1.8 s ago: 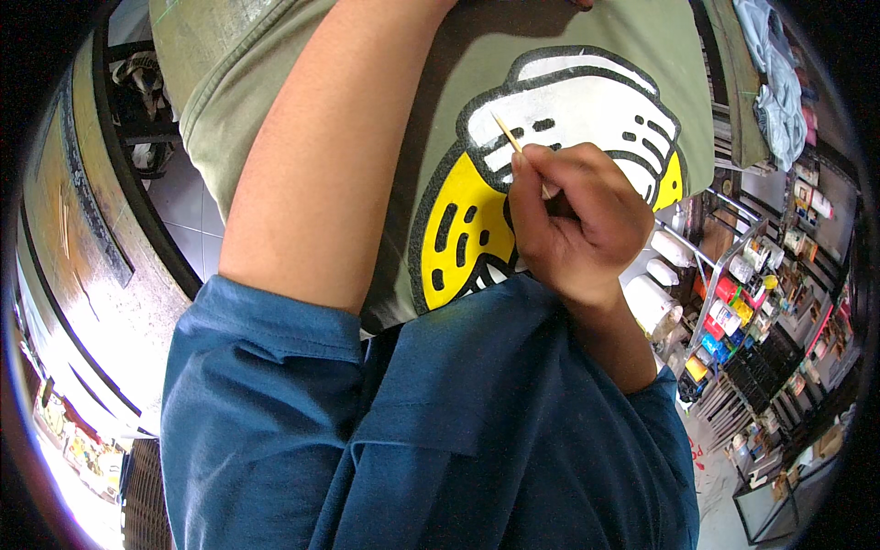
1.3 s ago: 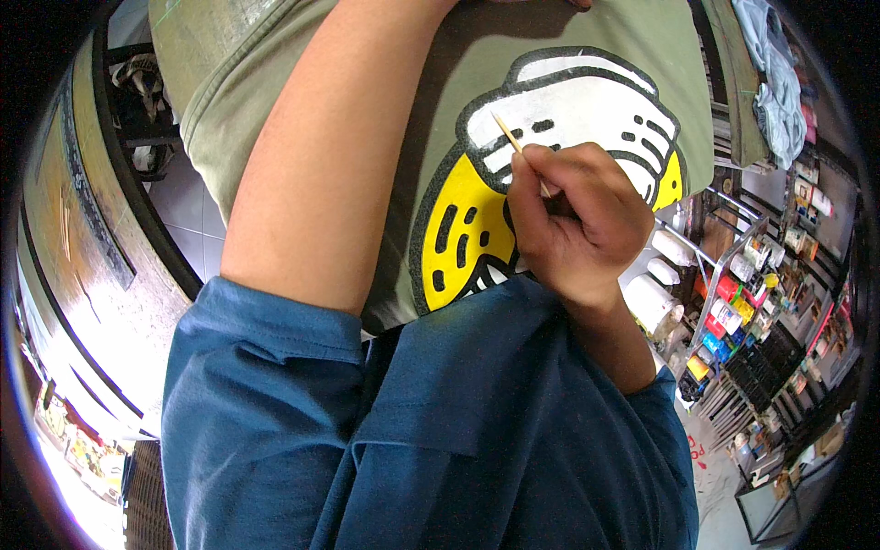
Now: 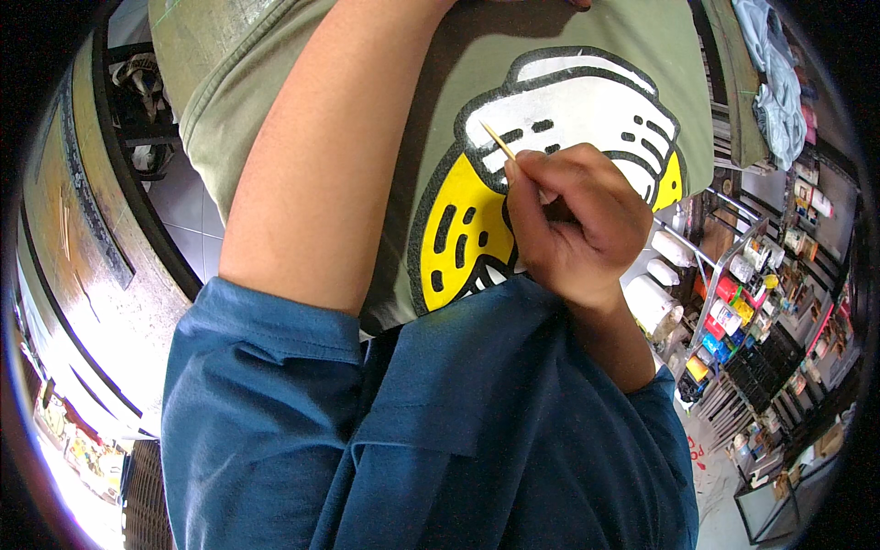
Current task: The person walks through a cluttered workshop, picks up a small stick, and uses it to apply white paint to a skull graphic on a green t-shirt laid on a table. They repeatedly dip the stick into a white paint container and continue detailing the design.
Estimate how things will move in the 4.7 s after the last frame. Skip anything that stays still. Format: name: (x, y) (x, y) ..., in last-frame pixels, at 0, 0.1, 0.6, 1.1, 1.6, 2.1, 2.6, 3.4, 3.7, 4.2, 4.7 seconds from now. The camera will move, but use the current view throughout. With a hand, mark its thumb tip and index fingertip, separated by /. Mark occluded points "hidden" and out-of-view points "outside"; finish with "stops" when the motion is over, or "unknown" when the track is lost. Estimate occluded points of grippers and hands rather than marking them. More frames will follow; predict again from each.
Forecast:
thin wooden stick: (505, 148) (504, 145) (515, 139) (514, 141) (499, 147) (499, 151) (495, 157) (498, 164) (509, 167) (546, 151) (529, 143)
right hand: (509, 166)/(519, 166) (510, 164)/(519, 162) (514, 157)/(523, 151) (519, 161)/(526, 157) (504, 168)/(513, 163) (506, 168)/(514, 167) (504, 173)/(512, 172) (509, 175)/(520, 177) (517, 181)/(529, 184) (544, 168)/(560, 163) (534, 160)/(542, 156)

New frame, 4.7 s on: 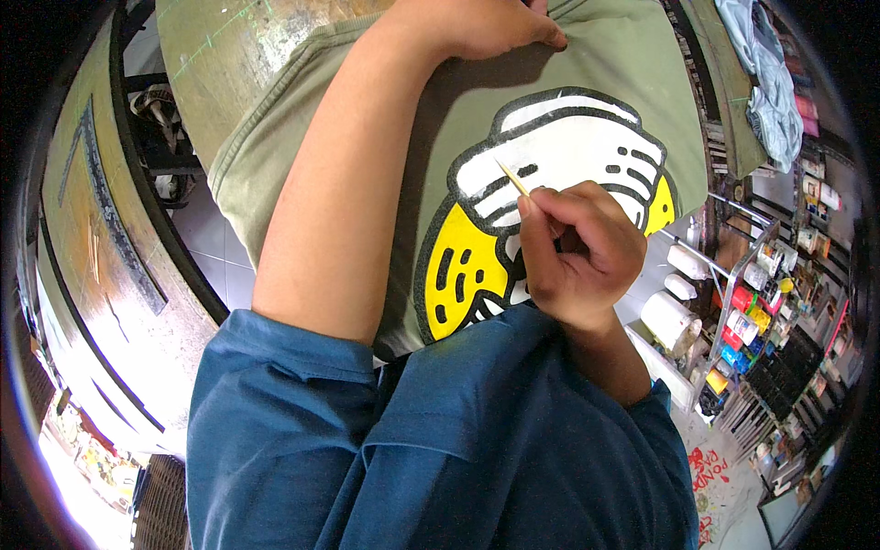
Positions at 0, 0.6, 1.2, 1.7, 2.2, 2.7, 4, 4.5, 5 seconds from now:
thin wooden stick: (518, 186) (515, 182) (515, 182) (508, 183) (505, 187) (501, 188) (495, 192) stops
right hand: (525, 200)/(530, 198) (520, 198)/(527, 197) (519, 197)/(524, 194) (513, 201)/(518, 199) (512, 199)/(514, 195) (509, 198)/(509, 191) (506, 202)/(506, 196) (499, 211)/(505, 207) (503, 212)/(510, 209)

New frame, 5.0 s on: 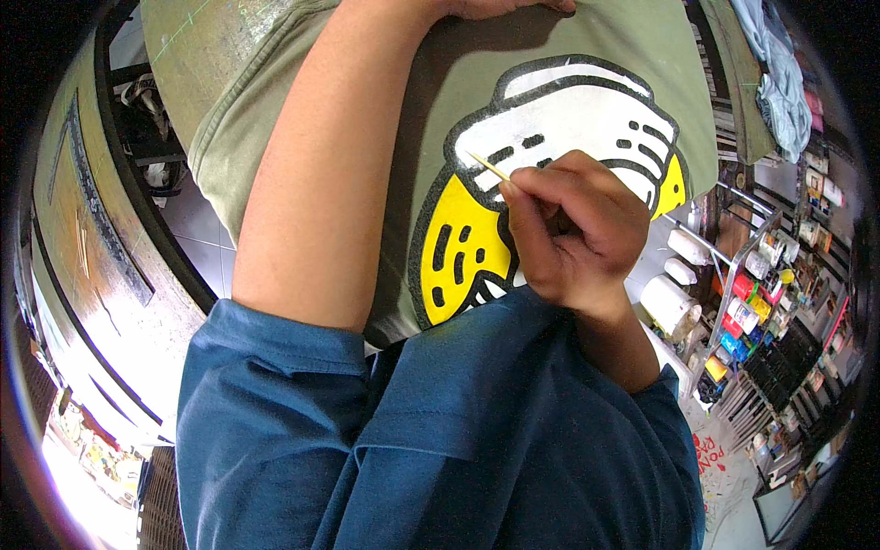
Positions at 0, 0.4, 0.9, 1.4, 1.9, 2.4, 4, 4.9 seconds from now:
thin wooden stick: (495, 170) (510, 155) (511, 155) (513, 150) (563, 156) (649, 190) (555, 235) (551, 231)
left hand: (555, 3)/outside (554, 4)/outside (563, 6)/outside (560, 4)/outside outside outside outside outside
right hand: (507, 187)/(515, 183) (515, 173)/(525, 174) (516, 171)/(526, 172) (520, 170)/(527, 168) (562, 171)/(570, 165) (644, 210)/(654, 198) (559, 244)/(566, 250) (555, 244)/(558, 238)

